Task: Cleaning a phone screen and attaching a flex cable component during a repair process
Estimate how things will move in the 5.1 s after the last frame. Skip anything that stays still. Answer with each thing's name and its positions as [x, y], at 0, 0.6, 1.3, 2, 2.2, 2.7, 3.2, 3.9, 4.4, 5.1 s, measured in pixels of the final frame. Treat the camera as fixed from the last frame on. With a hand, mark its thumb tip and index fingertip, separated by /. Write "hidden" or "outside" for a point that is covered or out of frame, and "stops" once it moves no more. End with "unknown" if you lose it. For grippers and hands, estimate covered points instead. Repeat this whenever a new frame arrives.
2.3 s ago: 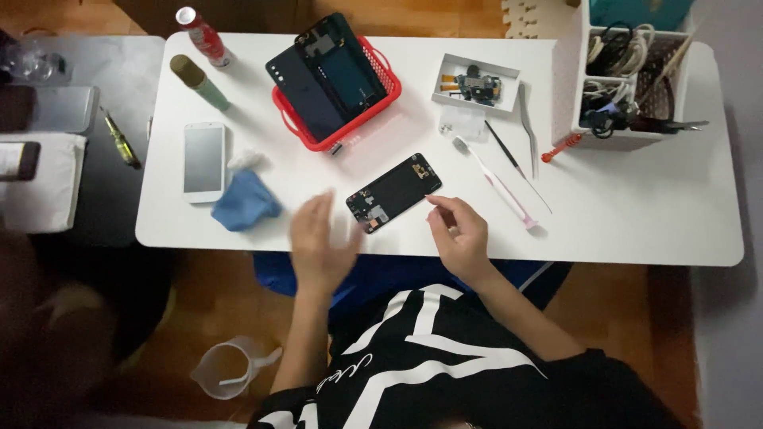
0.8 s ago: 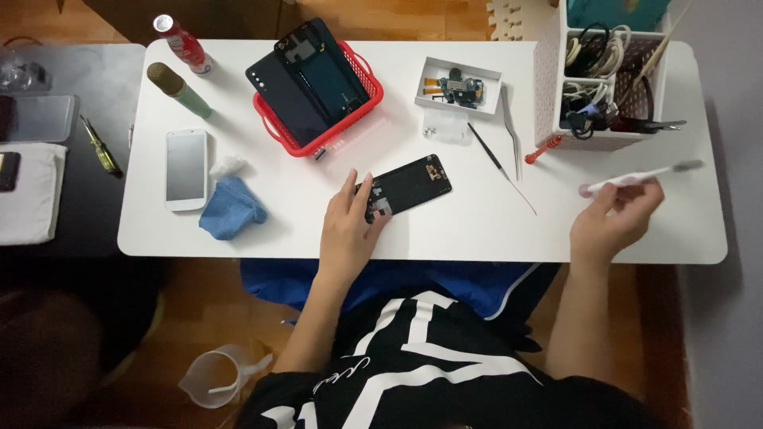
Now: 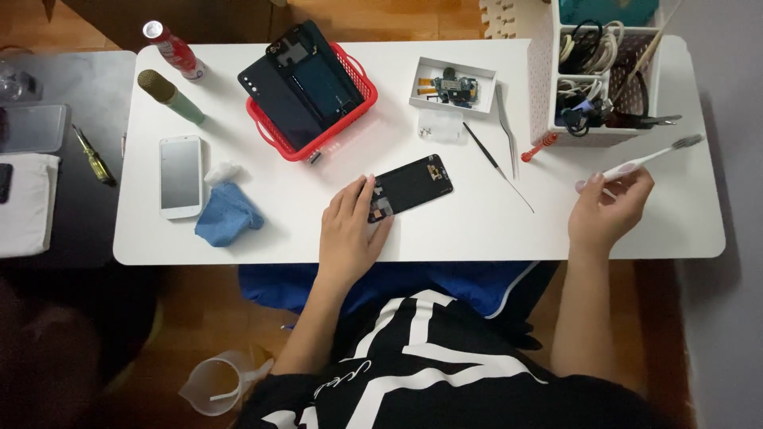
black phone screen assembly: [405, 188] [411, 182] [444, 167] [436, 170] stops
phone motherboard with metal shield: [455, 89] [455, 89] [456, 86] [417, 125] stops
small black camera module: hidden hidden hidden hidden hidden hidden hidden [451, 97] [437, 101] [435, 109]
left hand: [388, 218]/[373, 180] [393, 208]/[384, 164] [430, 189]/[432, 139] [413, 126]/[406, 103] [410, 128]/[409, 108] [403, 120]/[401, 106] stops
right hand: [600, 176]/[623, 166] [509, 137]/[513, 140] [464, 89]/[467, 73] [424, 123]/[426, 113] [423, 112]/[423, 107] [462, 102]/[462, 102] [465, 108]/[463, 108] [459, 89]/[449, 92] [444, 88]/[438, 91] [438, 95]/[435, 89]

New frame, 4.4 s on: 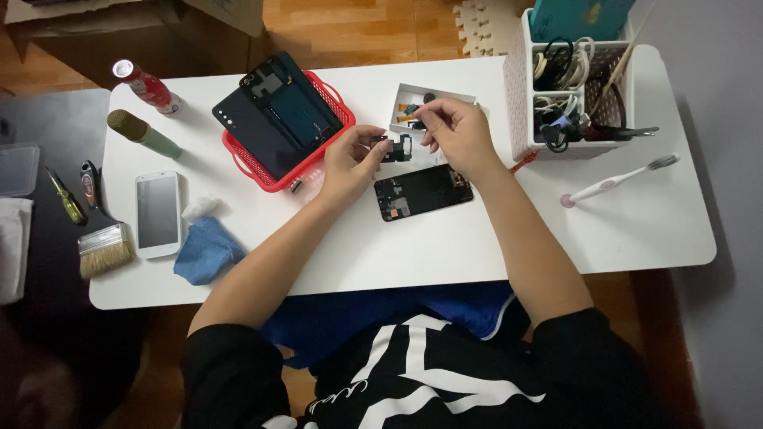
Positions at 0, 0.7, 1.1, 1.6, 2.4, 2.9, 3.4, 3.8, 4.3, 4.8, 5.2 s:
small black camera module: [418, 123] [417, 131] [406, 142] [404, 146] [401, 147] [399, 145] [400, 142] [400, 140] [400, 137] [402, 141] hidden
left hand: [387, 143]/[385, 131] [387, 144]/[384, 131] [389, 144]/[386, 130] [388, 143]/[385, 132] [383, 139]/[381, 129] [383, 142]/[379, 135] [384, 143]/[379, 137] [384, 144]/[380, 139] [378, 139]/[373, 136] [378, 141]/[373, 137] [368, 133]/[362, 129]
right hand: [425, 110]/[419, 113] [418, 118]/[416, 111] [406, 134]/[406, 137] [404, 141]/[403, 144] [402, 141]/[398, 141] [401, 140]/[395, 133] [401, 140]/[398, 139] [402, 140]/[398, 138] [397, 146]/[392, 132] [397, 148]/[388, 136] [396, 145]/[392, 147]

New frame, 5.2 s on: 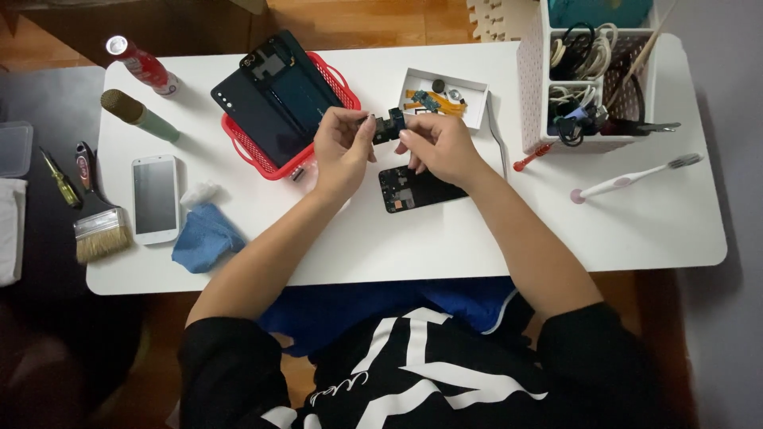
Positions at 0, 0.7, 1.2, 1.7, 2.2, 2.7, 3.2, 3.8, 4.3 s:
phone motherboard with metal shield: [387, 126] [386, 125] [395, 111] [397, 109] [389, 130] [384, 129] [395, 183] [397, 190] [400, 194]
left hand: [373, 120]/[367, 115] [367, 119]/[362, 111] [355, 114]/[366, 102] [368, 118]/[367, 94] [384, 131]/[387, 138] [388, 128]/[377, 105] [400, 161]/[391, 159] [396, 179]/[390, 174] [398, 183]/[388, 180]
right hand: [402, 133]/[397, 135] [402, 128]/[400, 145] [417, 111]/[412, 131] [418, 112]/[411, 130] [396, 148]/[391, 175] [442, 98]/[435, 88] [429, 116]/[418, 110] [431, 107]/[427, 109] [436, 103]/[434, 103]

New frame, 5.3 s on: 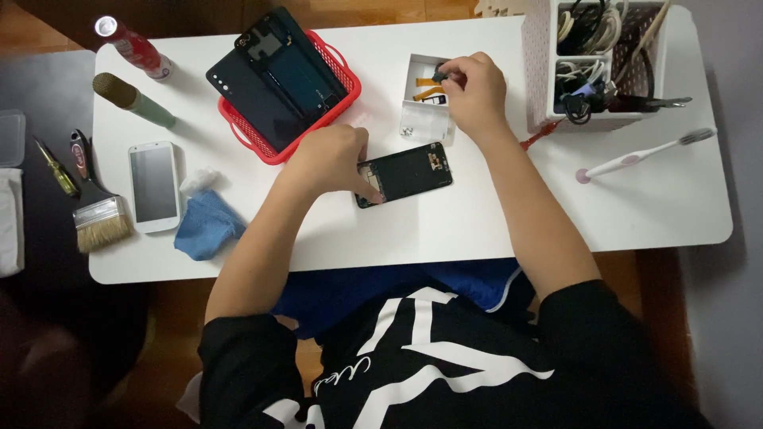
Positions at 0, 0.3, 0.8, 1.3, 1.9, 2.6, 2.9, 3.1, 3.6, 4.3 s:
black phone screen assembly: [403, 174] [399, 173] [393, 173] [384, 173] [380, 174] stops
phone motherboard with metal shield: [370, 185] [366, 185] [359, 193] [352, 202] stops
small blue circuit board: [441, 76] [443, 81] [435, 99] [421, 106] [420, 105] [411, 103] [410, 107] [409, 113] [407, 138] [407, 148]
left hand: [380, 203]/[358, 164] [378, 201]/[350, 164] [413, 193]/[380, 147] [405, 192]/[371, 149] [403, 189]/[363, 147] [404, 189]/[364, 148] [403, 189]/[364, 146] [404, 188]/[366, 146] [397, 191]/[365, 150] [396, 194]/[364, 148]
right hand: [449, 81]/[440, 71] [445, 84]/[449, 71] [434, 90]/[440, 86] [427, 99]/[419, 80] [422, 111]/[411, 76] [423, 112]/[408, 78] [420, 111]/[406, 97] [412, 122]/[407, 106] [414, 143]/[409, 134] [412, 144]/[405, 134]

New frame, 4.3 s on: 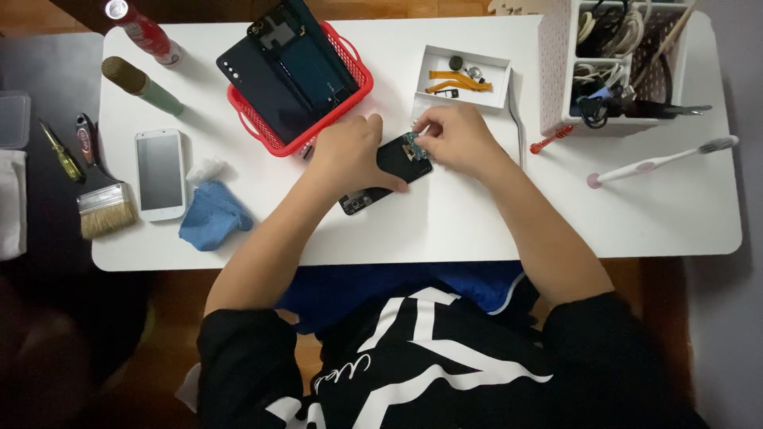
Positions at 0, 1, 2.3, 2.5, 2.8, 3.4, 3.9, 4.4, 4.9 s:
left hand: [405, 192]/[374, 144] [407, 193]/[374, 144] [403, 190]/[372, 145] [404, 193]/[373, 147] [404, 191]/[375, 149] [401, 199]/[375, 150] [402, 196]/[385, 160] [416, 152]/[400, 160] [418, 144]/[397, 156]

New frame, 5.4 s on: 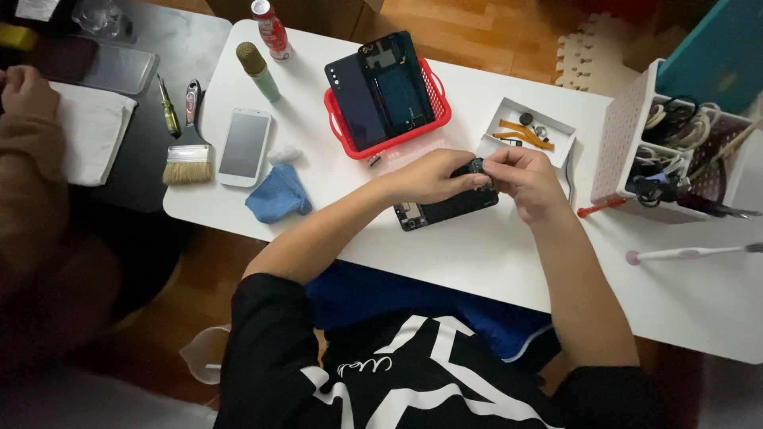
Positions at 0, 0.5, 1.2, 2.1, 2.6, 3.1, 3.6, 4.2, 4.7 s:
black phone screen assembly: [446, 200] [446, 198] [446, 197] [455, 197] [454, 179] [457, 180] [458, 181] [470, 188] [459, 221]
phone motherboard with metal shield: [410, 214] [410, 212] [409, 211] [423, 217] [431, 207] [435, 209] [437, 210] [451, 218] [422, 232]
small blue circuit board: [477, 168] [478, 166] [479, 168] [483, 165] [476, 144] [479, 145] [482, 149] [493, 162] [492, 198]
left hand: [487, 175]/[466, 185] [488, 173]/[466, 183] [484, 173]/[469, 180] [491, 174]/[478, 179] [483, 150]/[475, 160] [474, 143]/[479, 155] [470, 137]/[471, 159] [477, 152]/[474, 173] [499, 205]/[485, 193]
right hand: [482, 163]/[483, 166] [483, 161]/[482, 164] [483, 161]/[483, 164] [491, 156]/[489, 162] [496, 146]/[483, 154] [494, 147]/[486, 151] [491, 148]/[486, 152] [489, 157]/[488, 167] [561, 125]/[542, 139]

